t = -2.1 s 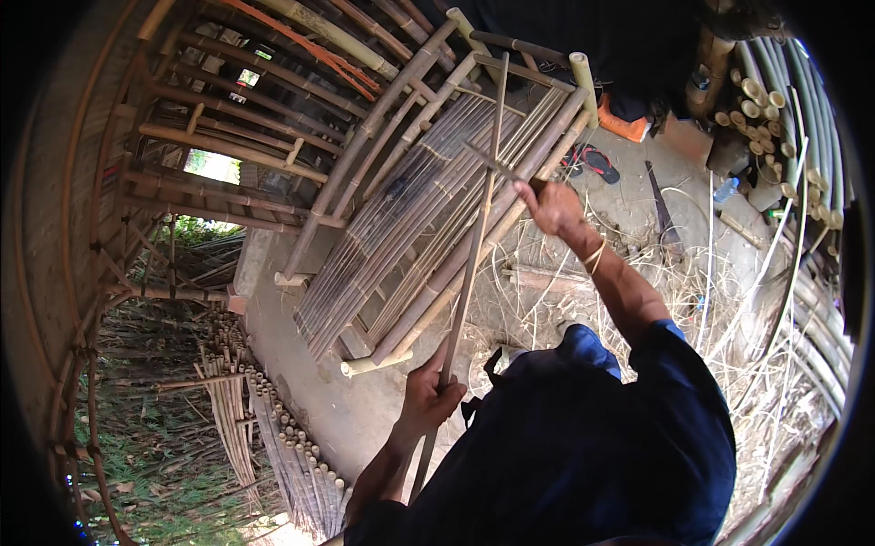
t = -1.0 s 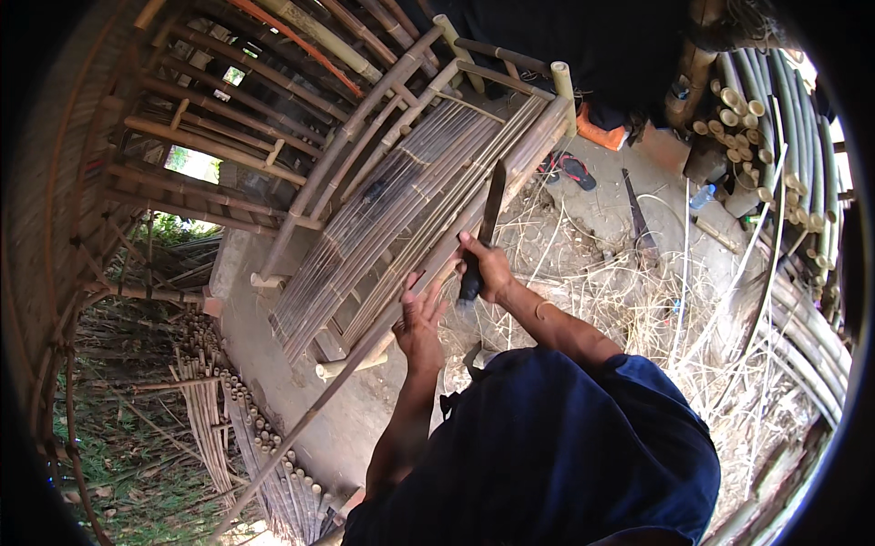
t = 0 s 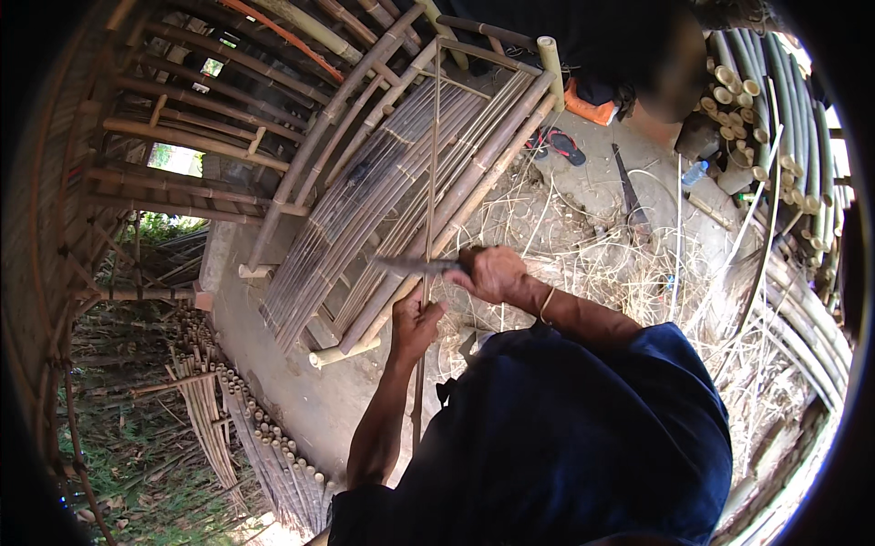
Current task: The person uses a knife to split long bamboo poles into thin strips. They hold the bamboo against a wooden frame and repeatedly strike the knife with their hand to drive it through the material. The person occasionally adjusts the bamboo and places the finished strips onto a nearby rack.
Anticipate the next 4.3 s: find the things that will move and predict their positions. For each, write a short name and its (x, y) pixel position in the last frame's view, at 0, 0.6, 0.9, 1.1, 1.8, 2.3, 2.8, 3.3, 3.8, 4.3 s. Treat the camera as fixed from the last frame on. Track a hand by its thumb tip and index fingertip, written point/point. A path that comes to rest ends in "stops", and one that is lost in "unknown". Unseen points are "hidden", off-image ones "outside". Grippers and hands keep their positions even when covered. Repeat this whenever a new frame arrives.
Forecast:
large knife with black handle: (431, 266) (514, 148) (463, 209) (437, 267) (447, 233) (545, 112) (525, 219) (504, 182) (465, 228) (481, 143)
long thin bamboo strip: (427, 273) (462, 275) (445, 270) (443, 271) (437, 273) (466, 294) (467, 279) (458, 282) (453, 271) (443, 269)
left hand: (444, 306)/(438, 275) (422, 377)/(429, 362) (436, 285)/(452, 273) (441, 286)/(451, 275) (433, 308)/(442, 295) (425, 410)/(429, 387) (448, 318)/(469, 320) (447, 337)/(452, 327) (463, 312)/(457, 281) (438, 382)/(429, 336)
right hand: (450, 268)/(472, 256) (496, 165)/(493, 179) (454, 219)/(467, 235) (457, 260)/(482, 250) (455, 258)/(479, 253) (555, 121)/(575, 145) (508, 233)/(511, 252) (491, 184)/(505, 206) (481, 249)/(504, 247) (497, 161)/(519, 175)

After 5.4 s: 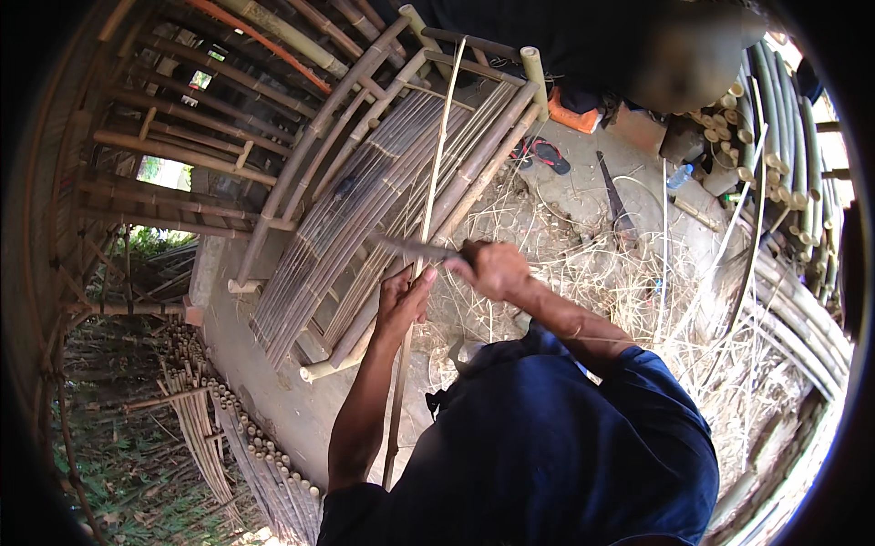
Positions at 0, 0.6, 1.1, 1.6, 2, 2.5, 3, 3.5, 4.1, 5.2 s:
large knife with black handle: (428, 251) (462, 177) (562, 100) (572, 141) (426, 277) (442, 236) (623, 65) (460, 245) (421, 263) (430, 232)
long thin bamboo strip: (417, 273) (423, 274) (467, 289) (455, 298) (431, 273) (414, 289) (497, 300) (436, 292) (408, 307) (414, 295)
left hand: (432, 271)/(437, 265) (425, 346)/(427, 319) (396, 454)/(398, 430) (427, 381)/(432, 369) (446, 264)/(444, 275) (413, 362)/(416, 324) (366, 482)/(372, 466) (444, 300)/(447, 293) (407, 362)/(414, 335) (413, 317)/(426, 314)
right hand: (455, 258)/(478, 253) (469, 207)/(497, 205) (574, 111)/(593, 131) (570, 140)/(584, 158) (445, 289)/(466, 275) (469, 211)/(492, 210) (628, 78)/(637, 109) (475, 253)/(502, 256) (451, 236)/(480, 238) (450, 245)/(477, 228)

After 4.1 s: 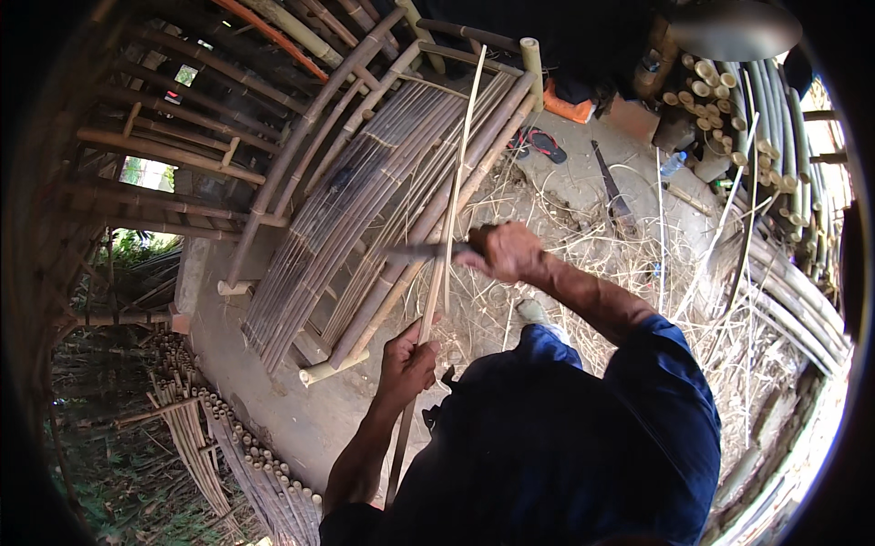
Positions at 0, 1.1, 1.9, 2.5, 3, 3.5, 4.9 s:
large knife with black handle: (437, 250) (446, 217) (443, 283) (436, 157) (501, 113) (662, 62) (532, 273)
long thin bamboo strip: (433, 293) (431, 284) (420, 328) (444, 309) (457, 313) (380, 406) (341, 327)
left hand: (439, 352)/(441, 324) (433, 306)/(445, 303) (427, 393)/(433, 390) (443, 399)/(449, 391) (452, 384)/(461, 379) (361, 472)/(360, 470) (266, 337)/(305, 338)
right hand: (471, 219)/(495, 222) (469, 229)/(492, 211) (461, 269)/(468, 240) (439, 172)/(447, 169) (504, 108)/(507, 113) (643, 82)/(644, 86) (538, 308)/(541, 296)

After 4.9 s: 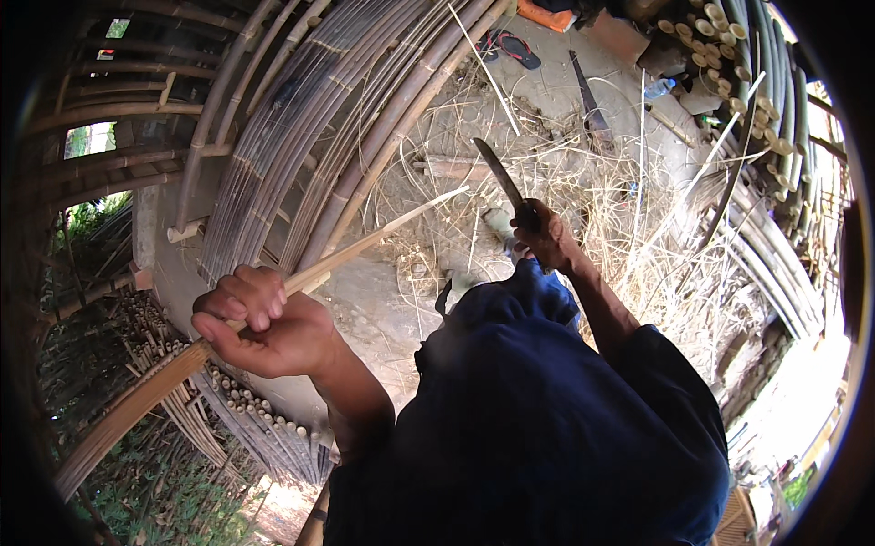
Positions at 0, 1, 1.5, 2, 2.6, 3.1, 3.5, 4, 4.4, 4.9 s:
large knife with black handle: (509, 187) (358, 238) (439, 188) (396, 230) (426, 195) (437, 179) (540, 130) (406, 125) (454, 72) (500, 112)
long thin bamboo strip: (280, 289) (358, 227) (374, 225) (369, 236) (346, 257) (290, 324) (294, 325) (340, 232) (394, 175) (383, 205)
left hand: (192, 325)/(238, 315) (268, 277)/(320, 258) (272, 273)/(323, 277) (235, 302)/(277, 283) (211, 369)/(188, 310) (144, 517)/(166, 508) (189, 534)/(204, 527) (210, 380)/(232, 371) (359, 279)/(333, 253) (391, 213)/(391, 210)
right hand: (516, 228)/(519, 213) (433, 241)/(424, 216) (457, 210)/(459, 205) (444, 216)/(442, 201) (449, 210)/(451, 202) (472, 193)/(468, 178) (535, 138)/(541, 138) (400, 154)/(390, 156) (433, 102)/(433, 109) (493, 125)/(499, 121)

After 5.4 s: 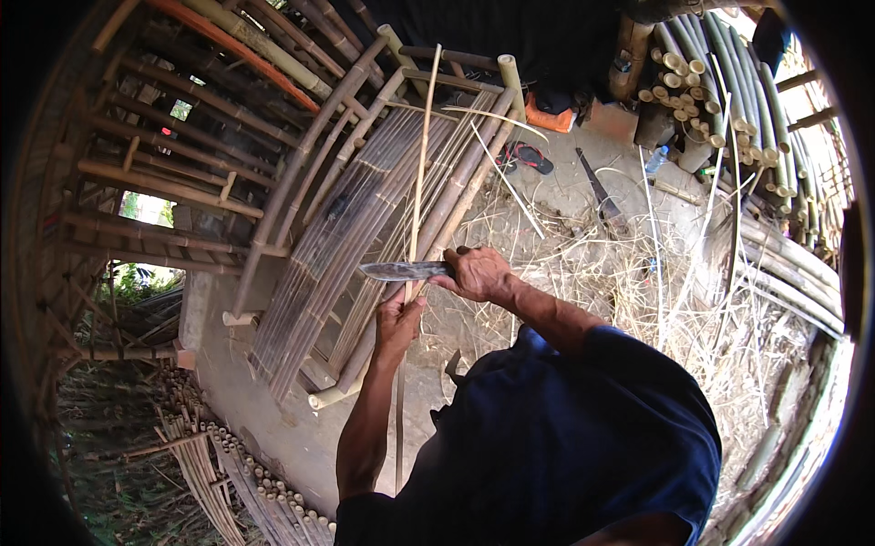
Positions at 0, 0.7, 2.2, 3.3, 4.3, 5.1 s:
large knife with black handle: (417, 270) (614, 20) (582, 211) (497, 165) (527, 54) (523, 53)
long thin bamboo strip: (409, 287) (392, 304) (484, 305) (360, 217) (407, 91) (402, 84)
left hand: (423, 299)/(421, 283) (355, 472)/(362, 468) (451, 359)/(446, 351) (354, 229)/(360, 237) (376, 93)/(385, 85) (369, 79)/(379, 74)
right hand: (431, 285)/(452, 267) (614, 37)/(631, 62) (574, 211)/(566, 225) (484, 177)/(495, 176) (533, 61)/(536, 56) (525, 57)/(527, 53)

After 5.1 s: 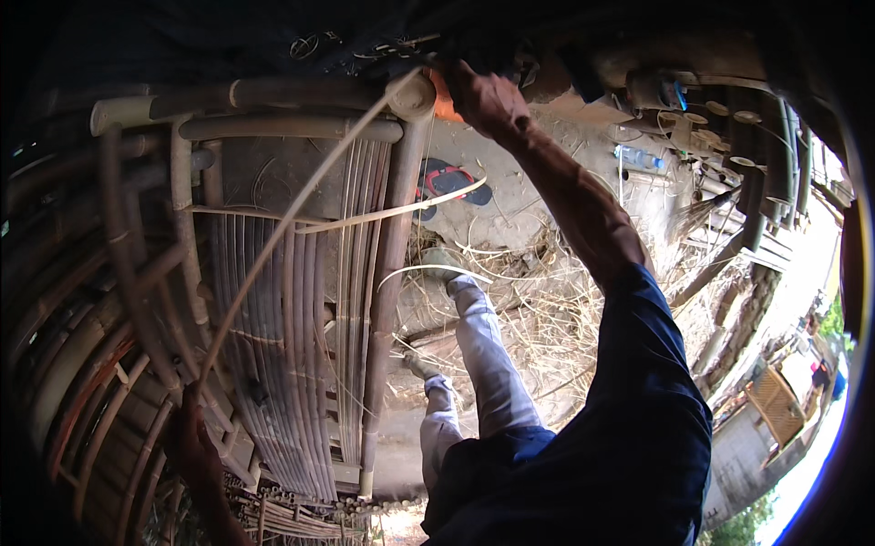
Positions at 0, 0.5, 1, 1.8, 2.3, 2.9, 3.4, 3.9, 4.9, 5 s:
large knife with black handle: (440, 61) (446, 72) (441, 12) (469, 265) (423, 369) (452, 431) (459, 426) (358, 403) (282, 333) (278, 328)
long thin bamboo strip: (223, 334) (238, 355) (250, 356) (399, 462) (386, 458) (370, 456) (371, 454) (358, 459) (359, 383) (358, 376)
left hand: (198, 423)/(191, 392) (215, 420)/(206, 398) (225, 415)/(246, 418) (402, 476)/(390, 469) (391, 459)/(389, 454) (369, 455)/(366, 445) (374, 455)/(373, 448) (350, 460)/(332, 459) (379, 397)/(358, 399) (376, 390)/(356, 392)
right hand: (450, 77)/(451, 60) (447, 90)/(450, 76) (435, 57)/(450, 35) (478, 317)/(475, 311) (441, 396)/(425, 339) (434, 444)/(407, 437) (444, 454)/(420, 414) (332, 409)/(338, 395) (310, 342)/(296, 321) (306, 337)/(289, 317)

